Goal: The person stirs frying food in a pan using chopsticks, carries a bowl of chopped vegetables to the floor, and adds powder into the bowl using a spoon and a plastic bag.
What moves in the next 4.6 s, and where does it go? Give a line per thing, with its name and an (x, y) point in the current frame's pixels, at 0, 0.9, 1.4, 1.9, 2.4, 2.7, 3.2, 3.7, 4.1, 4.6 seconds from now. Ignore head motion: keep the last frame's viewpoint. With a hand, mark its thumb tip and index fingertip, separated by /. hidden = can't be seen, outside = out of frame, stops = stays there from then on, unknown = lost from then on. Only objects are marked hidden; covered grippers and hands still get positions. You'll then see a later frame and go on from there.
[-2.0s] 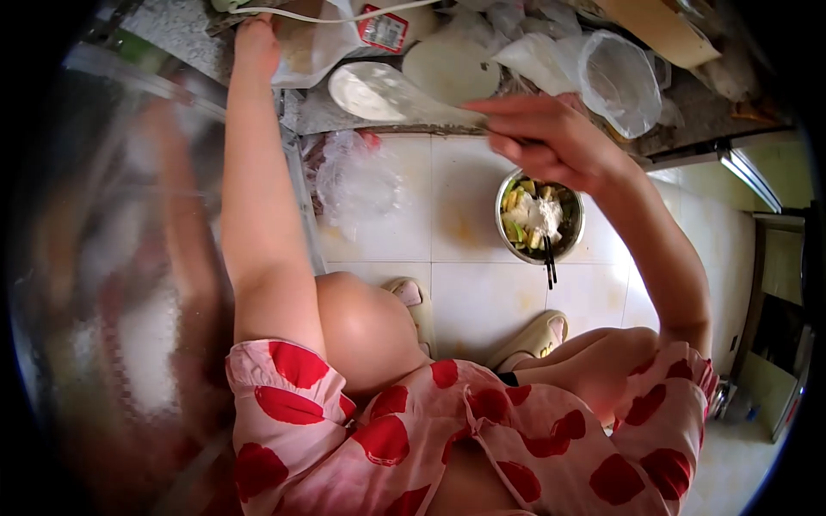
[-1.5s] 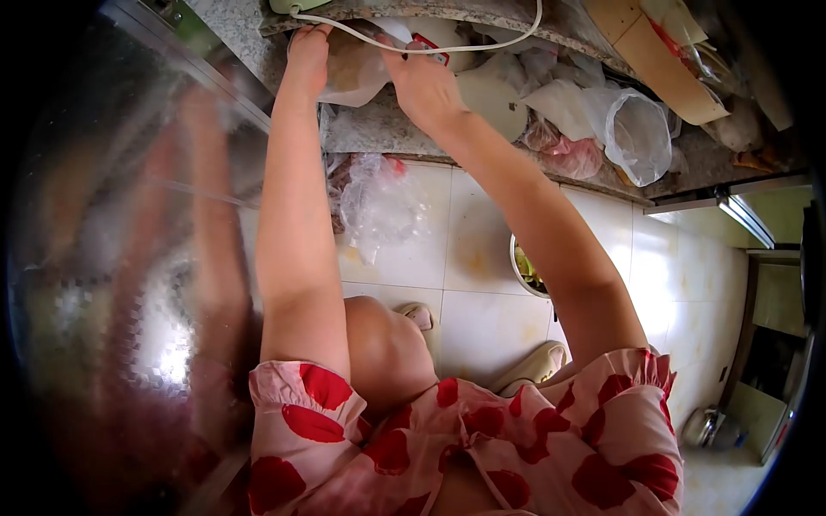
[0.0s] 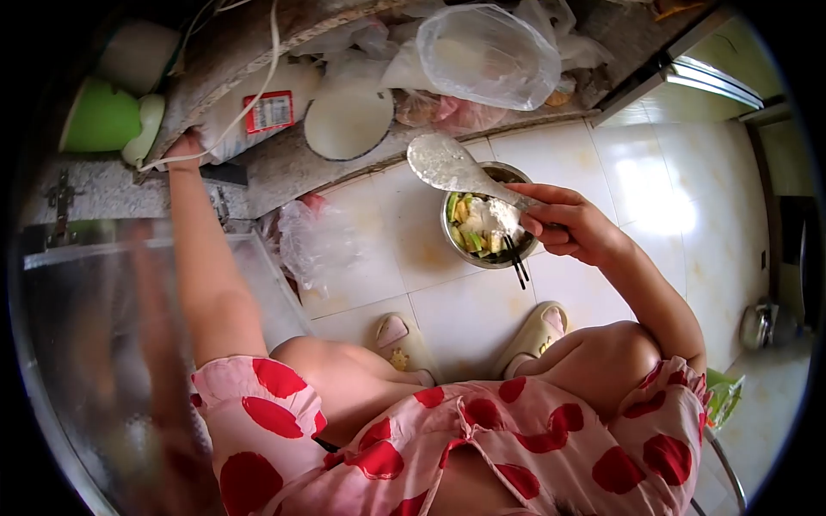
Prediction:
metal spoon: (475, 179) (471, 53) (467, 56) (476, 54) (560, 170) (522, 222) (522, 215) (509, 210) (526, 211) (542, 185)
clear plastic bag of white powder: (478, 58) (463, 71) (462, 57) (467, 53) (465, 87) (473, 102) (478, 100) (476, 64) stops
left hand: (169, 112)/(178, 98) (448, 86)/(443, 90) (422, 61)/(420, 64) (431, 55)/(427, 55) (373, 56)/(377, 65) (364, 57)/(366, 67) (361, 57)/(363, 67) (460, 253)/(452, 232) (444, 260)/(440, 239) (447, 262)/(440, 239)
right hand: (539, 211)/(511, 191) (492, 73)/(487, 72) (487, 60)/(484, 67) (502, 70)/(496, 78) (619, 200)/(599, 188) (558, 245)/(545, 227) (560, 247)/(549, 228) (562, 240)/(547, 222) (563, 251)/(558, 231) (580, 236)/(575, 213)

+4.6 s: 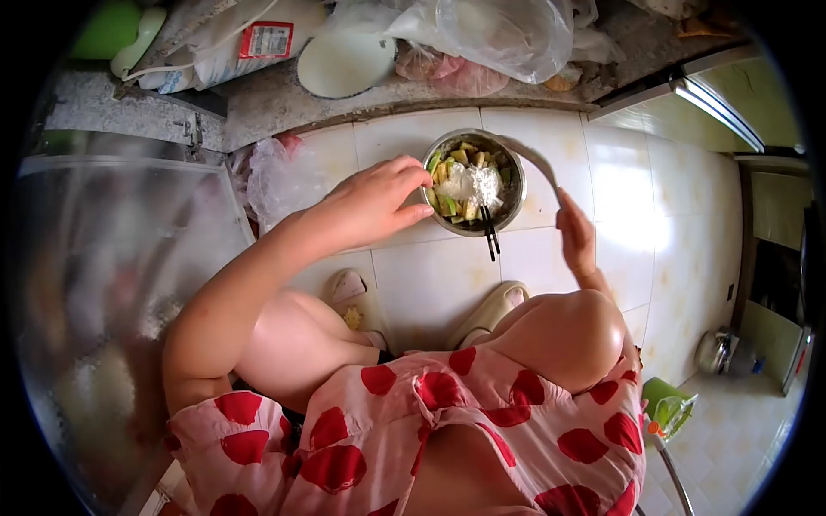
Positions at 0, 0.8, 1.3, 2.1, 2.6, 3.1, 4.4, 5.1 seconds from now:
metal spoon: (532, 157) (334, 65) (264, 76) (148, 107) (158, 102) hidden hidden hidden
clear plastic bag of white powder: (490, 34) (490, 34) (490, 34) (490, 34) (490, 34) (490, 34) outside outside
left hand: (426, 209)/(422, 184) (223, 75)/(226, 76) (199, 50)/(208, 52) (222, 85)/(223, 80) (210, 88)/(205, 82) (175, 48)/(183, 41) (472, 18)/outside outside/(471, 3)
right hand: (563, 215)/(562, 191) (385, 85)/(381, 94) (321, 92)/(312, 98) (181, 99)/(178, 114) (157, 83)/(174, 90) (499, 178)/(486, 173) outside outside

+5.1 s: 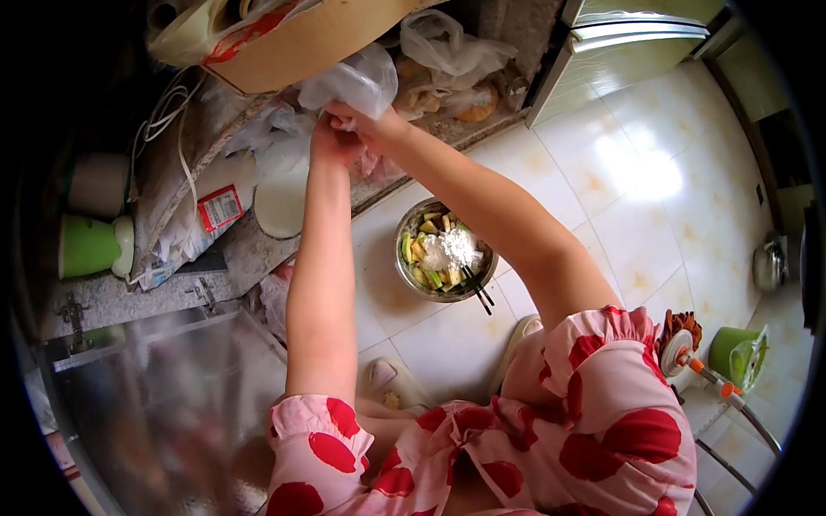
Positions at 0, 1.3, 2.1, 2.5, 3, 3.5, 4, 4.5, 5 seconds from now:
clear plastic bag of white powder: (351, 85) (354, 108) (347, 116) (335, 118) (342, 122) (350, 121) (339, 115) (347, 131) (347, 149)
translucent white plastic bag: (454, 49) (454, 49) (454, 49) (454, 49) (454, 49) (454, 49) (454, 49) (452, 47) (454, 82)
left hand: (322, 101)/(344, 102) (347, 120)/(337, 116) (338, 117)/(332, 104) (326, 116)/(318, 108) (323, 119)/(312, 108) (331, 109)/(330, 101) (347, 108)/(335, 93) (353, 127)/(314, 115) (425, 149)/(448, 149)
right hand: (332, 95)/(333, 94) (356, 106)/(353, 93) (332, 103)/(327, 96) (333, 116)/(328, 108) (335, 113)/(334, 100) (340, 111)/(339, 103) (323, 104)/(327, 99) (418, 69)/(432, 45) (464, 51)/(464, 45)

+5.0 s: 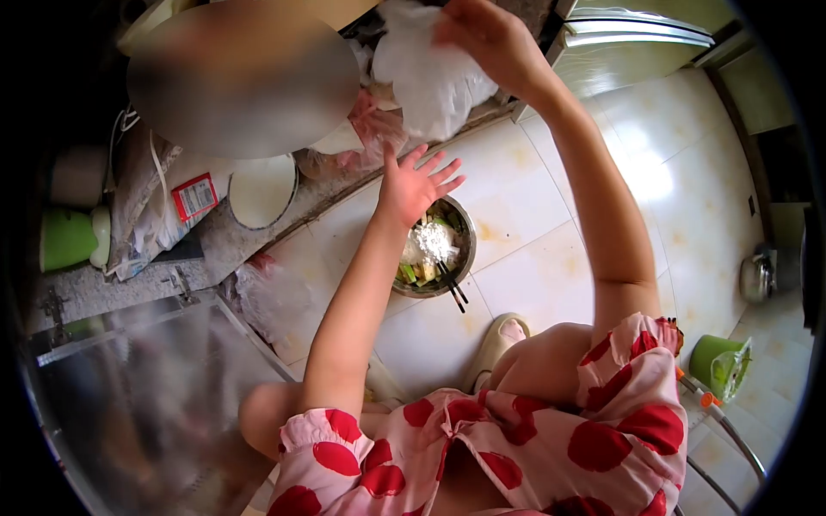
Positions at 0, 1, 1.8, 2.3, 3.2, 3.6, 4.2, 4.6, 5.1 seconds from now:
translucent white plastic bag: (432, 71) (405, 258) (429, 253) (429, 257) (406, 238) (395, 258) (384, 239) (338, 262) (331, 270)
left hand: (400, 140)/(426, 141) (366, 261)/(412, 236) (389, 237)/(418, 215) (388, 245)/(420, 226) (354, 250)/(367, 231) (355, 257)/(370, 233) (359, 249)/(370, 232) (309, 266)/(317, 242) (315, 269)/(318, 247)
right hand: (442, 38)/(443, 31) (439, 328)/(429, 321) (461, 213)/(459, 203) (439, 266)/(427, 262) (385, 258)/(376, 249) (380, 264)/(371, 256) (365, 232)/(363, 220) (401, 234)/(401, 239) (417, 243)/(416, 239)

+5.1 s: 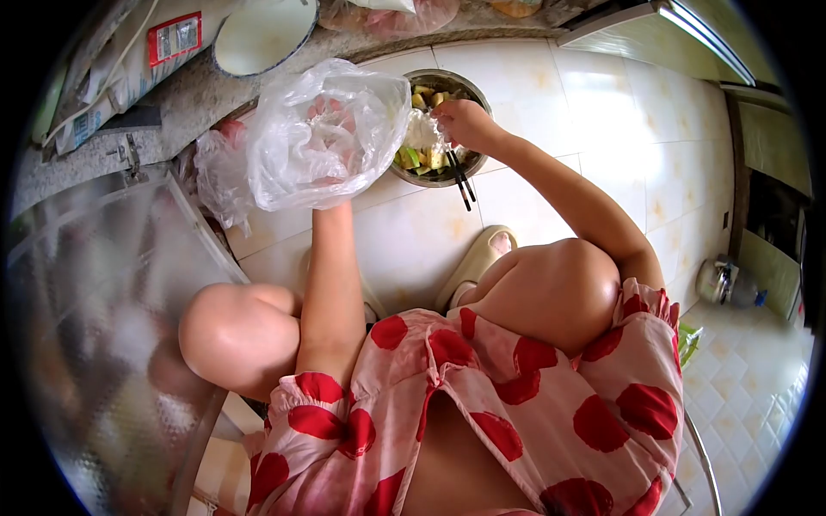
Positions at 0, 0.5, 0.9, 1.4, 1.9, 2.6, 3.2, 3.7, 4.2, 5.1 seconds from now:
translucent white plastic bag: (325, 135) (349, 135) (460, 113) (423, 106) (314, 117) (329, 113) (340, 118) (371, 117) (374, 111) (409, 130)
left hand: (308, 131)/(314, 107) (321, 130)/(337, 104) (387, 88)/(407, 76) (369, 97)/(385, 78) (298, 108)/(313, 86) (300, 110)/(322, 86) (313, 112)/(338, 88) (319, 108)/(348, 77) (324, 104)/(351, 68) (359, 122)/(382, 91)
right hand: (437, 123)/(433, 120) (434, 101)/(429, 97) (432, 117)/(422, 92) (422, 88)/(409, 86) (459, 109)/(450, 111) (448, 115)/(438, 107) (442, 109)/(437, 104) (452, 81)/(447, 76) (458, 101)/(453, 91) (494, 50)/(487, 56)

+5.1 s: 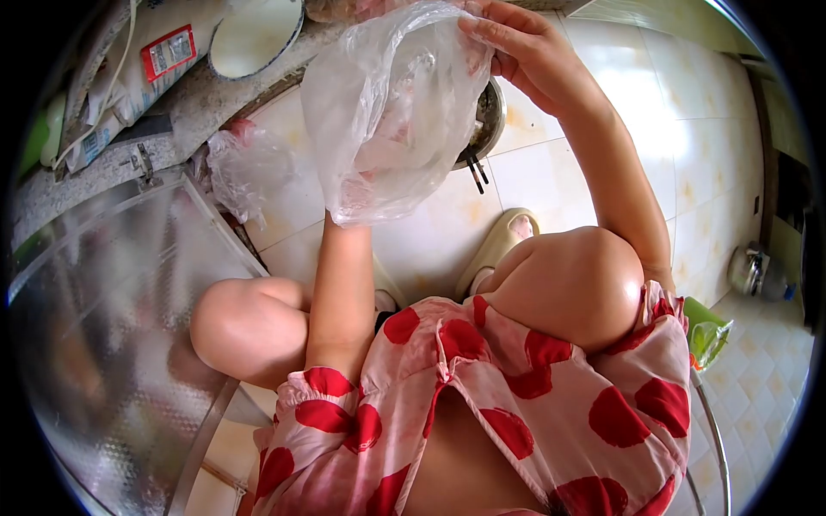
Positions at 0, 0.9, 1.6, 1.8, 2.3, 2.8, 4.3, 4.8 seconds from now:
translucent white plastic bag: (394, 114) (391, 106) (468, 92) (464, 86) (471, 99) (462, 104) (455, 111) (424, 93)
left hand: (342, 112)/(367, 77) (321, 72)/(334, 63) (471, 88)/(456, 50) (476, 100)/(461, 48) (477, 101)/(447, 46) (458, 102)/(415, 55) (425, 105)/(420, 97) (374, 88)/(383, 78)
right hand: (472, 19)/(466, 27) (519, 0)/(520, 8) outside/(553, 7) outside/(552, 9) (499, 71)/(488, 47) (493, 63)/(487, 53) (457, 58)/(446, 49) (506, 21)/(501, 7)

